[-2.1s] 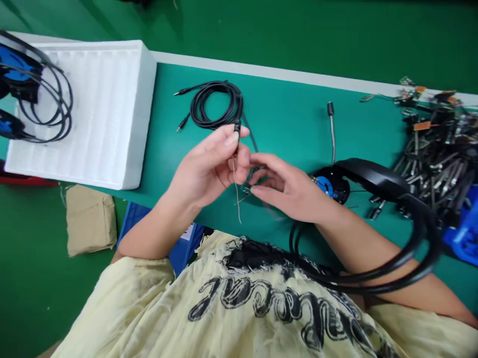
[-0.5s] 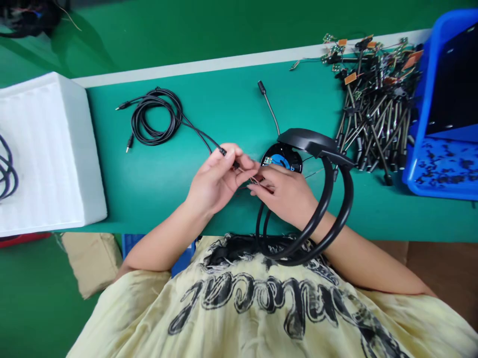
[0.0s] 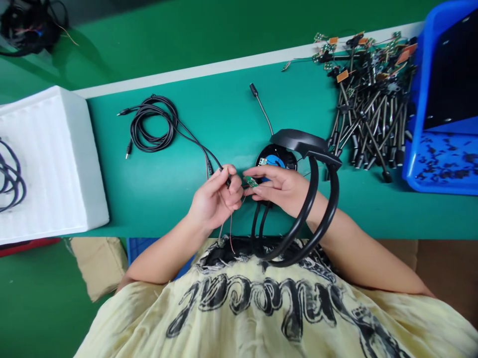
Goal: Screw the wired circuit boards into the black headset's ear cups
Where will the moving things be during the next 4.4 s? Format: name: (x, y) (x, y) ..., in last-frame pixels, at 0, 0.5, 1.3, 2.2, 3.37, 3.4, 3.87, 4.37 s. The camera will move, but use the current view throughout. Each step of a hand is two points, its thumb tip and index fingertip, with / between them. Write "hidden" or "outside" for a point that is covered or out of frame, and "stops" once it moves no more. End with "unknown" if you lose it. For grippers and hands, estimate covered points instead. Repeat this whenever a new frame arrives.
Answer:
black headset with blue ear cups: (297, 179) (297, 179) (297, 179) (291, 177) (282, 181) (281, 181) (281, 183) (271, 170)
coiled black cable: (152, 122) (152, 122) (152, 122) (158, 119) (163, 117) (163, 117) (161, 118) (156, 119)
small green wired circuit board: (251, 182) (256, 181) (260, 178) (279, 177) hidden hidden hidden (284, 163)
left hand: (230, 168)/(233, 173) (213, 172)/(218, 176) (211, 176)/(192, 148) (266, 198)/(285, 181) (287, 171)/(286, 162) (287, 171)/(286, 162) (287, 171)/(283, 168) (282, 167)/(281, 160)
right hand: (252, 191)/(243, 175) (256, 185)/(251, 175) (255, 183)/(255, 176) (275, 185)/(272, 165) (299, 173)/(290, 157) (298, 175)/(290, 157) (294, 176)/(285, 158) unknown

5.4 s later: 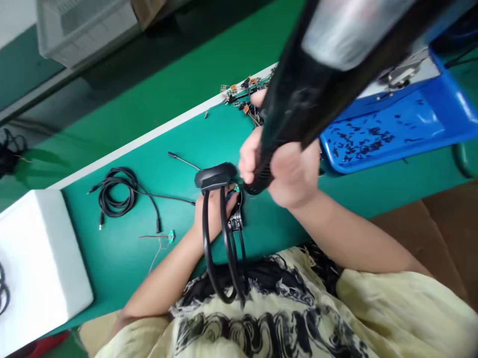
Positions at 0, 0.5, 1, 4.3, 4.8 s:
black headset with blue ear cups: (220, 204) (218, 204) (220, 205) (213, 213) (214, 212)
black electric screwdriver: (354, 26) (259, 103) (258, 108) (231, 111) (231, 105)

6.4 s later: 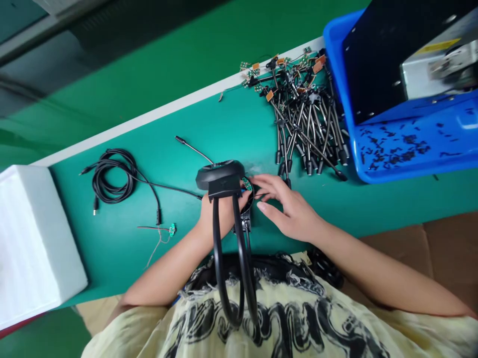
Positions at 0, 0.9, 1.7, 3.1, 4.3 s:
black headset with blue ear cups: (227, 211) (249, 207) (239, 211) (222, 189) (242, 190)
coiled black cable: (114, 175) (96, 206) (110, 202) (152, 190) (148, 193)
left hand: (249, 191)/(243, 182) (203, 223)/(203, 216) (222, 211)/(220, 204) (233, 193)/(229, 158) (232, 190)/(236, 166)
right hand: (260, 205)/(254, 178) (239, 207)/(234, 195) (235, 214)/(228, 205) (231, 163)/(239, 163) (250, 183)/(235, 178)

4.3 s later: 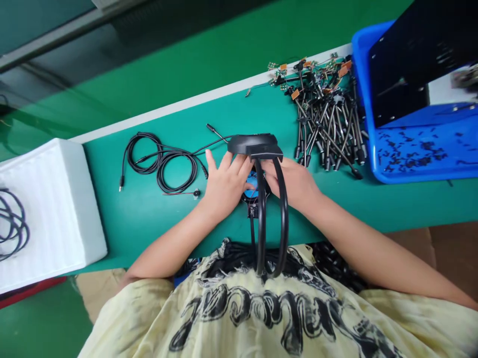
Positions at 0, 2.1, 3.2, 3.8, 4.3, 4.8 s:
black headset with blue ear cups: (260, 179) (119, 28) stops
right hand: (270, 172)/(255, 167) (182, 312)/(99, 200) (237, 172)/(236, 164) (240, 183)/(229, 161) (245, 182)/(230, 167) (244, 182)/(231, 165)

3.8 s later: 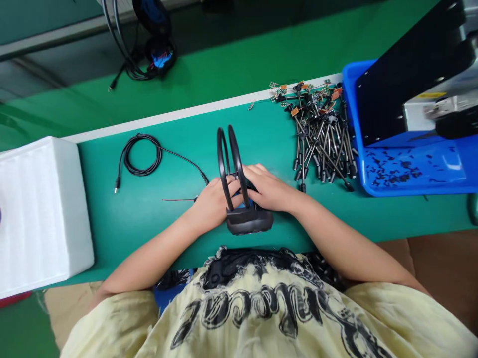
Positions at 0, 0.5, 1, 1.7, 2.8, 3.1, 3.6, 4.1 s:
microphone boom with wired circuit board: hidden hidden hidden hidden (347, 121) (349, 121) (311, 142) (305, 163)
left hand: (241, 202)/(245, 200) (215, 222)/(222, 210) (220, 211)/(230, 207) (247, 220)/(247, 207) (241, 204)/(244, 199) (248, 188)/(251, 174) (271, 162)/(276, 145) (270, 164)/(273, 153)
right hand: (242, 191)/(232, 169) (246, 191)/(233, 175) (246, 191)/(233, 174) (262, 244)/(252, 223) (354, 129)/(353, 123) (356, 127)/(348, 118) (328, 151)/(325, 145) (318, 181)/(311, 176)

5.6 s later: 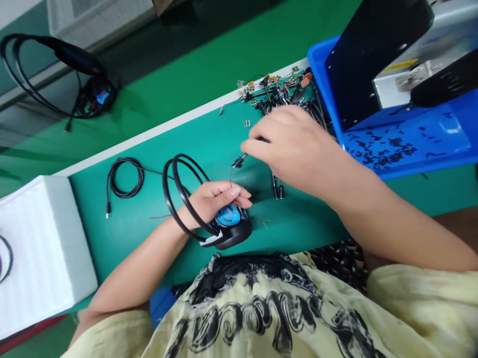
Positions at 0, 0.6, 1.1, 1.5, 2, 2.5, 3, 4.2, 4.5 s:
black headset with blue ear cups: (215, 211) (216, 211) (218, 210) (219, 209) (217, 208) (218, 209) (216, 213) (204, 214) (199, 212)
black electric screwdriver: (448, 82) (448, 82) (448, 82) (448, 82) (448, 82) hidden hidden outside outside
microphone boom with wired circuit board: (245, 156) (220, 155) (220, 155) (219, 162) (219, 160) (220, 160) (220, 166) (223, 161) (223, 161)
left hand: (244, 192)/(250, 197) (228, 182)/(241, 175) (234, 205)/(235, 182) (235, 206)/(236, 203) (231, 206)/(239, 198) (233, 209)/(238, 200) (229, 220)/(234, 213) (231, 215)/(237, 213) (230, 215)/(238, 212)
right hand: (257, 149)/(247, 154) (238, 210)/(229, 199) (239, 204)/(234, 197) (241, 204)/(242, 196) (238, 203)/(241, 195) (237, 208)/(238, 197) (242, 205)/(238, 198) unknown

